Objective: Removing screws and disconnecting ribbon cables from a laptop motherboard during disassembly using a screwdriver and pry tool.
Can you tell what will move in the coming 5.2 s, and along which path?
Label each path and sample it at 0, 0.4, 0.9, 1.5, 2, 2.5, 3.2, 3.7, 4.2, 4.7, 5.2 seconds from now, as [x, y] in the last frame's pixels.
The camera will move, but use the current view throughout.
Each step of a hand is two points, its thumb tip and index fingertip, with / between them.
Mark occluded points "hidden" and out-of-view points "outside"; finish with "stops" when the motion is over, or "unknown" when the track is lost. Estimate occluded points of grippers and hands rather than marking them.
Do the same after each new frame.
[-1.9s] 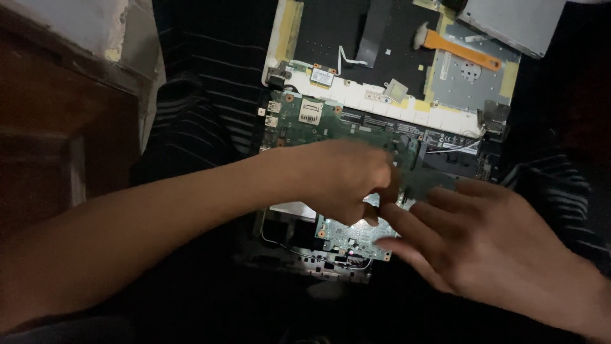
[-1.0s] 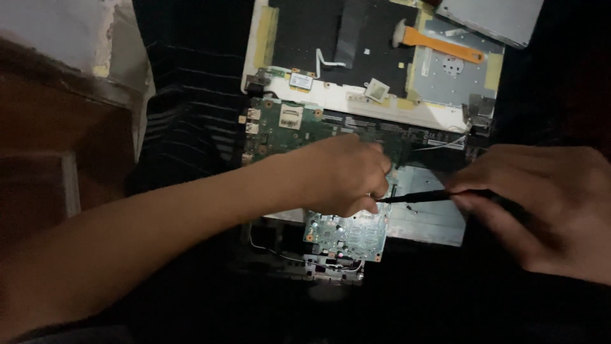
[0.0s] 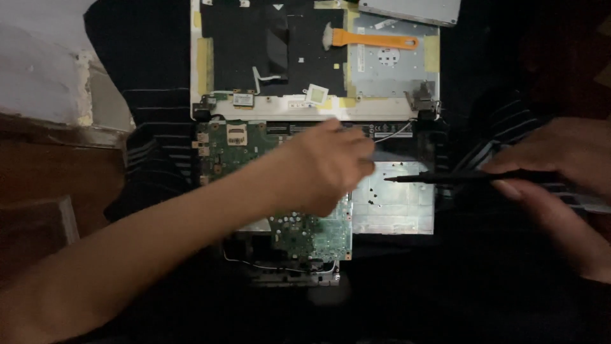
black screwdriver: [463, 178] [336, 212] [286, 209] [283, 209] [266, 223] [243, 220] hidden hidden hidden hidden hidden
left hand: [329, 193]/[365, 173] [286, 200]/[295, 187] [249, 192]/[258, 203] [260, 200]/[268, 205] [262, 223]/[268, 240] [269, 212]/[246, 217] [271, 215]/[255, 219] [283, 229]/[258, 215] [281, 232]/[268, 209] [283, 226]/[268, 216] [277, 226]/[283, 203]
right hand: [492, 188]/[480, 187] [361, 225]/[348, 213] [296, 222]/[297, 211] [296, 223]/[294, 212] [282, 256]/[263, 236] [254, 237]/[253, 230] [258, 226]/[245, 204] [268, 233]/[257, 203] [282, 223]/[264, 207] [281, 234]/[273, 209] [286, 234]/[264, 207]

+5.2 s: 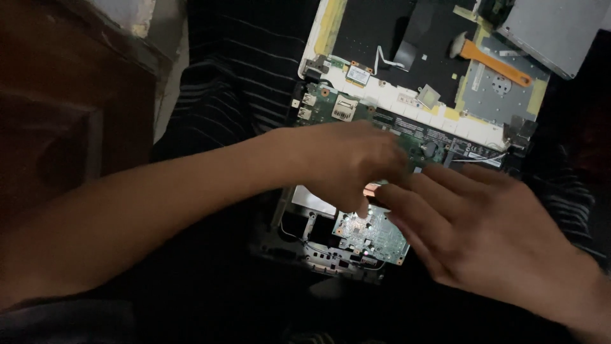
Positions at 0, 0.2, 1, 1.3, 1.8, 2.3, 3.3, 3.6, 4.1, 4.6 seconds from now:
black screwdriver: hidden hidden [372, 200] [372, 203] [383, 201] [420, 198] [513, 188] outside outside outside
left hand: [365, 217]/[375, 195] [363, 216]/[361, 199] [336, 183]/[358, 191] [346, 193]/[365, 193] [379, 230]/[393, 204] [376, 221]/[379, 203] [401, 205]/[387, 205] [429, 214]/[406, 207] [430, 209]/[430, 209] [421, 206]/[425, 202]
right hand: [394, 229]/[382, 196] [387, 232]/[379, 202] [402, 223]/[381, 192] [394, 234]/[383, 195] [400, 222]/[387, 190] [389, 223]/[388, 194] [511, 187]/[509, 174] outside/[609, 172] outside outside

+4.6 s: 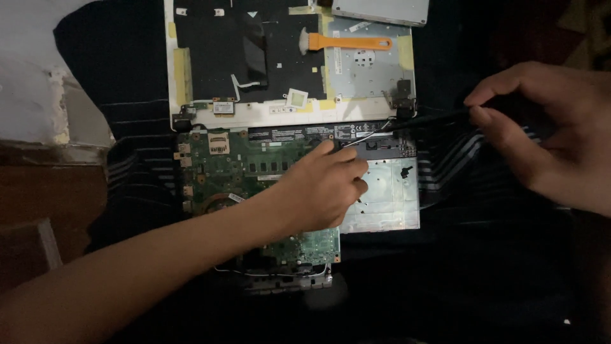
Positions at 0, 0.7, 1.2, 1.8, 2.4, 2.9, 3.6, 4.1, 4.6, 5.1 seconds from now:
black screwdriver: [444, 118] [353, 93] [264, 87] [263, 87] [193, 97] stops
orange-handled brush: [346, 43] [346, 43] [346, 43] [346, 43] [355, 41] [356, 95] [269, 181] [261, 204] [275, 186] [282, 179]
copper heatsink with heat pipe: [236, 199] [236, 199] [236, 199] [254, 210] [249, 211] [229, 213] [174, 200] [170, 205] [182, 202] [180, 200]
left hand: [345, 196]/[348, 190] [293, 197]/[286, 191] [235, 207]/[251, 204] [231, 199]/[248, 202] [239, 192]/[244, 202] [218, 206]/[237, 217] [193, 192]/[210, 193] [191, 194]/[206, 196] [199, 194]/[215, 197] [197, 192]/[215, 192]
right hand: [476, 108]/[473, 101] [397, 89]/[408, 83] [360, 80]/[368, 77] [376, 56]/[374, 39] [397, 48]/[399, 35] [383, 70]/[382, 66] [293, 173]/[284, 167] [301, 190]/[281, 172] [296, 175]/[287, 171] [298, 175]/[289, 169]

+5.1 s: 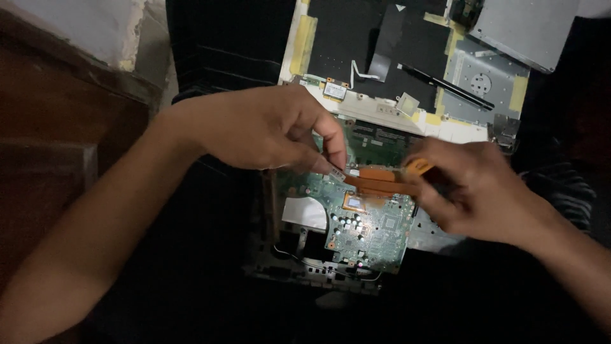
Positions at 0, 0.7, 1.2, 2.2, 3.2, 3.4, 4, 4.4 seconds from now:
orange-handled brush: [399, 182] [355, 150] [365, 138] [358, 111] [418, 114] [434, 115] [444, 149] [431, 186]
copper heatsink with heat pipe: [359, 182] [368, 160] [365, 158] [367, 161] [359, 164] stops
left hand: [328, 172]/[338, 177] [330, 153]/[344, 156] [322, 150]/[343, 149] [330, 152]/[344, 152] [331, 156]/[338, 160] stops
right hand: [407, 181]/[403, 173] [380, 161]/[374, 145] [378, 152]/[368, 136] [378, 106]/[372, 102] [428, 103]/[428, 107] [444, 112]/[435, 114] [457, 140]/[458, 142] [445, 178]/[438, 179]

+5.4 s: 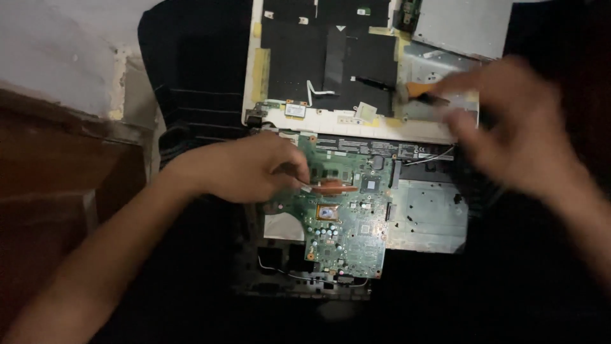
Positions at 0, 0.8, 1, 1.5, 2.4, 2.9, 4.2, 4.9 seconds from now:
black screwdriver: [393, 89] [393, 89] [393, 89] [393, 89] [402, 92] [418, 104] [365, 160] [372, 162]
orange-handled brush: [425, 90] [434, 81] stops
copper heatsink with heat pipe: [321, 189] [319, 207] [314, 209] [315, 204] [324, 207] [313, 209] [317, 215] [315, 219]
left hand: [298, 184]/[307, 193] [260, 207]/[288, 205] [255, 214]/[273, 218] [263, 202]/[281, 213] [265, 201]/[272, 220] [259, 201]/[274, 202] [262, 233]/[253, 213] [274, 222]/[289, 206]
right hand: [446, 111]/[440, 94] [395, 188]/[379, 166] [444, 131]/[436, 114] [449, 115]/[449, 109] [441, 111]/[440, 92] [457, 118]/[450, 113] [403, 166]/[408, 178] [413, 165]/[413, 177]

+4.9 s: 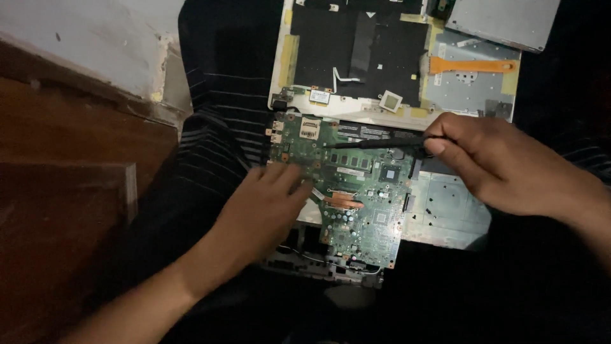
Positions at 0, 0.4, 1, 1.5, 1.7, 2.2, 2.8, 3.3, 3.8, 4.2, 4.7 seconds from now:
black screwdriver: [390, 143] [390, 145] [397, 146] [478, 137] [522, 142] [430, 184] [480, 200] [466, 208] [463, 207] [452, 206] [457, 204]
copper heatsink with heat pipe: [330, 200] [331, 201] [334, 203] [347, 204] [347, 204] [347, 204] [347, 204] [347, 204] [347, 204] [347, 204] hidden
left hand: [291, 200]/[306, 186] [293, 198]/[321, 193] [307, 197]/[319, 193] [340, 211]/[345, 190] [336, 210]/[342, 193] [328, 208]/[344, 193] [319, 213]/[339, 197] [315, 209]/[341, 197] [316, 222]/[343, 195] [319, 222]/[343, 193] [358, 220]/[367, 197]
right hand: [433, 150]/[433, 163] [435, 150]/[435, 162] [441, 151]/[440, 164] [518, 122]/[514, 150] [500, 132]/[496, 158] [420, 205]/[408, 188] [473, 224]/[467, 200] [464, 228]/[453, 213] [463, 226]/[449, 216] [453, 229]/[437, 217] [475, 222]/[468, 206]

